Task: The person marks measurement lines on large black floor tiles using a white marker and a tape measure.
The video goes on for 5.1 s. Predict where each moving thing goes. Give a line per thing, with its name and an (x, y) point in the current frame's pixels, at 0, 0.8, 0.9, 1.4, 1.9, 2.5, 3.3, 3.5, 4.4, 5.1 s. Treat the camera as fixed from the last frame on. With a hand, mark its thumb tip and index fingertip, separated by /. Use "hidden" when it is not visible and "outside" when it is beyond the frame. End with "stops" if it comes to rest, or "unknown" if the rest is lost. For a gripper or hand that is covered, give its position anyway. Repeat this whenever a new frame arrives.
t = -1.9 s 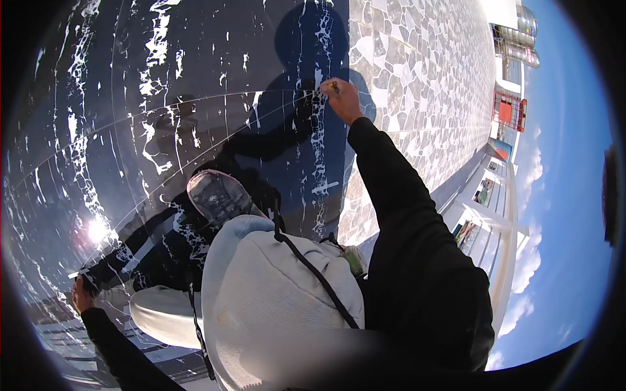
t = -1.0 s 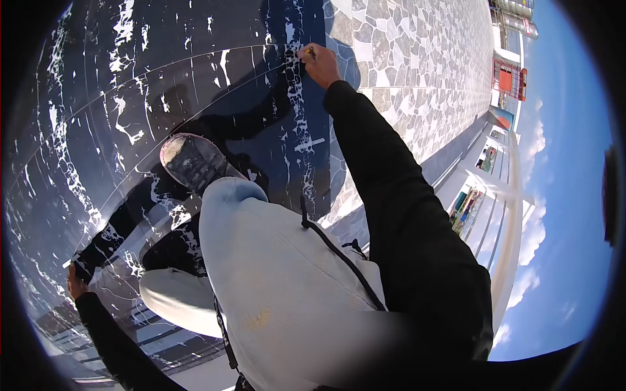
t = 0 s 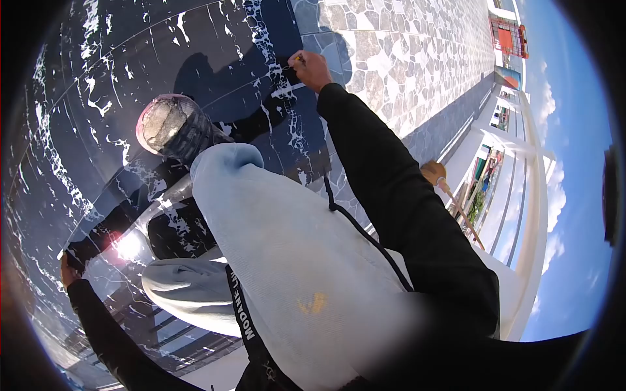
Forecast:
thin white string: (112, 178) (93, 181) (69, 186) (51, 291) (62, 318) (149, 324) (337, 390) outside (199, 337) (178, 185)
small marker: (299, 60) (305, 69) (307, 62) (295, 83) (430, 112) (391, 2) hidden hidden hidden hidden
left hand: (61, 253)/(68, 249) (63, 252)/(68, 250) (62, 251)/(67, 249) (69, 264)/(74, 269) (70, 261)/(73, 263) (127, 304)/(132, 308) outside outside (160, 315)/(154, 314) (269, 199)/(241, 195)
right hand: (293, 61)/(294, 62) (297, 71)/(295, 71) (296, 60)/(294, 62) (282, 79)/(284, 79) (425, 107)/(425, 112) (385, 6)/(383, 1) (313, 24)/(305, 20) (314, 30)/(307, 25) (382, 16)/(371, 12) (392, 30)/(384, 26)

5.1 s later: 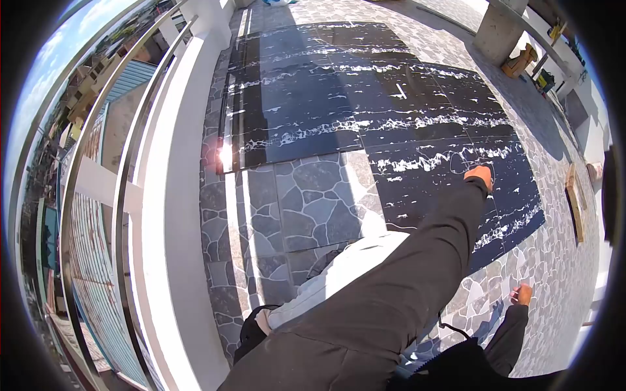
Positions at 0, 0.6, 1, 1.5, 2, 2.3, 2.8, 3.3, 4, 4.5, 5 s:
thin white string: (469, 164) (480, 186) (440, 90) (434, 134) (425, 135) (426, 138) (428, 144) (429, 138) (428, 142) (431, 145) (427, 140)
left hand: (490, 184)/(485, 177) (480, 173)/(469, 169) (413, 61)/(409, 70) (424, 110)/(415, 113) (420, 111)/(409, 121) (421, 112)/(410, 125) (431, 127)/(422, 131) (419, 119)/(413, 123) (424, 130)/(423, 135) (426, 129)/(425, 134) (419, 124)/(417, 129)
right hand: (524, 282)/(521, 283) (527, 296)/(526, 294) (525, 290)/(521, 289) (531, 291)/(527, 289) (530, 290)/(530, 288) (526, 291)/(523, 291) (518, 290)/(517, 289) (522, 288)/(519, 289) (523, 289)/(520, 288) (527, 294)/(524, 290) (524, 287)/(525, 290)

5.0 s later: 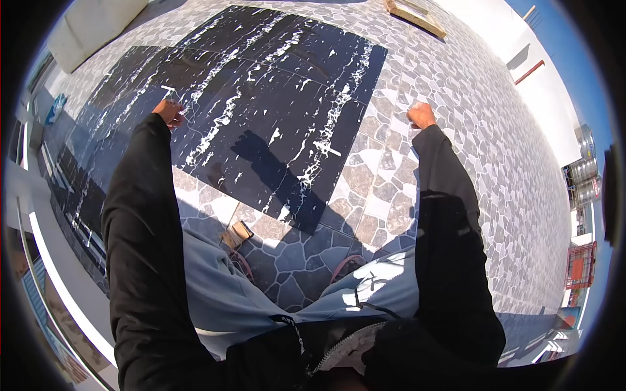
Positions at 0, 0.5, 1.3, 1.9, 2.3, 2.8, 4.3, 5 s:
thin white string: (182, 112) (185, 114) (185, 112) (188, 100) (189, 98) (184, 105) (184, 115) (183, 123)

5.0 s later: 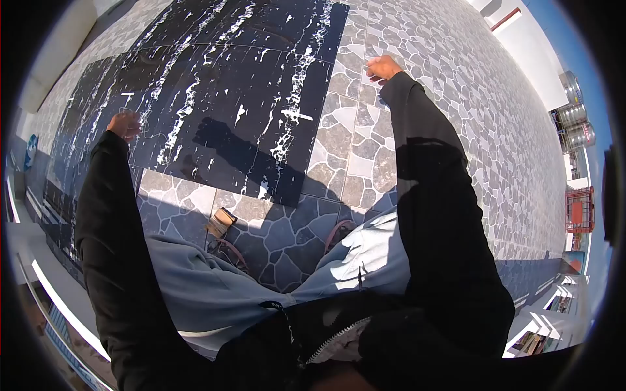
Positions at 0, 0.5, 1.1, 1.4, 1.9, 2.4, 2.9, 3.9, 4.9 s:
thin white string: (139, 127) (136, 126) (175, 82) (182, 134) hidden hidden hidden hidden (166, 99)
left hand: (132, 113)/(135, 115) (134, 113)/(138, 117) (128, 145)/(132, 139) (181, 173)/(184, 167) (191, 175)/(193, 169) (176, 87)/(177, 81) (147, 104)/(146, 100) (126, 138)/(132, 139) (122, 127)/(121, 124)
right hand: (369, 72)/(368, 70) (368, 64)/(366, 66) (368, 65)/(367, 67) (359, 62)/(360, 67) (361, 54)/(365, 63) (359, 54)/(360, 58) (389, 74)/(385, 74) (385, 71)/(378, 68) (292, 70)/(290, 73)

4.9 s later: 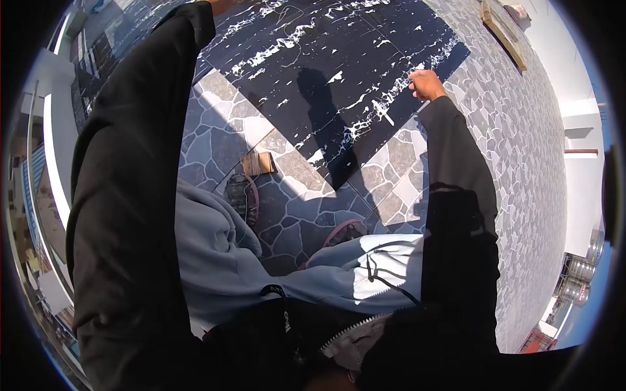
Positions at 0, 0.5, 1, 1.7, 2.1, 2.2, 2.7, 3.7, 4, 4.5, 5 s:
thin white string: (289, 20) (184, 53) (106, 46) hidden hidden hidden hidden hidden (57, 134) stops
tape measure with green blade: hidden hidden hidden hidden hidden hidden hidden (157, 42) (108, 56) (88, 106) (87, 114)
left hand: (227, 16)/(227, 13) (113, 53)/(110, 54) (156, 4)/(156, 6) (178, 108)/(180, 106) (171, 118)/(174, 117) (174, 120)/(177, 119) (169, 133)/(172, 133) (123, 60)/(140, 30) (106, 56)/(111, 48) (91, 107)/(94, 103) (88, 111)/(90, 115)
right hand: (411, 75)/(407, 76) (250, 62)/(239, 65) (354, 62)/(347, 64) (233, 182)/(233, 168) (174, 118)/(179, 114) (161, 105)/(166, 103) (212, 121)/(221, 125) (160, 12)/(162, 39) (109, 46)/(120, 54) (115, 61)/(120, 60) (131, 35)/(133, 39)

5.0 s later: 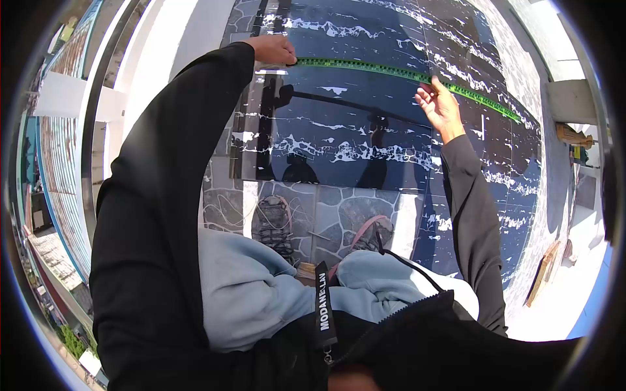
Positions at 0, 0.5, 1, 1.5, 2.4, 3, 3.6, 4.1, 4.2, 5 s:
tape measure with green blade: (288, 60) (234, 65) (262, 61) (281, 61) (267, 71) (256, 65) (254, 62) (255, 63) (261, 62) (244, 63)
left hand: (294, 61)/(287, 63) (239, 67)/(236, 67) (253, 62)/(245, 64) (273, 59)/(264, 62) (268, 68)/(261, 70) (243, 66)/(240, 65) (247, 63)/(244, 62) stops
right hand: (438, 80)/(433, 83) (474, 109)/(469, 109) (453, 99)/(447, 97) (453, 102)/(448, 99) (426, 105)/(426, 106) (441, 105)/(440, 107) (432, 105)/(431, 106) (433, 104)/(430, 104) (440, 103)/(436, 104) (431, 98)/(430, 102)

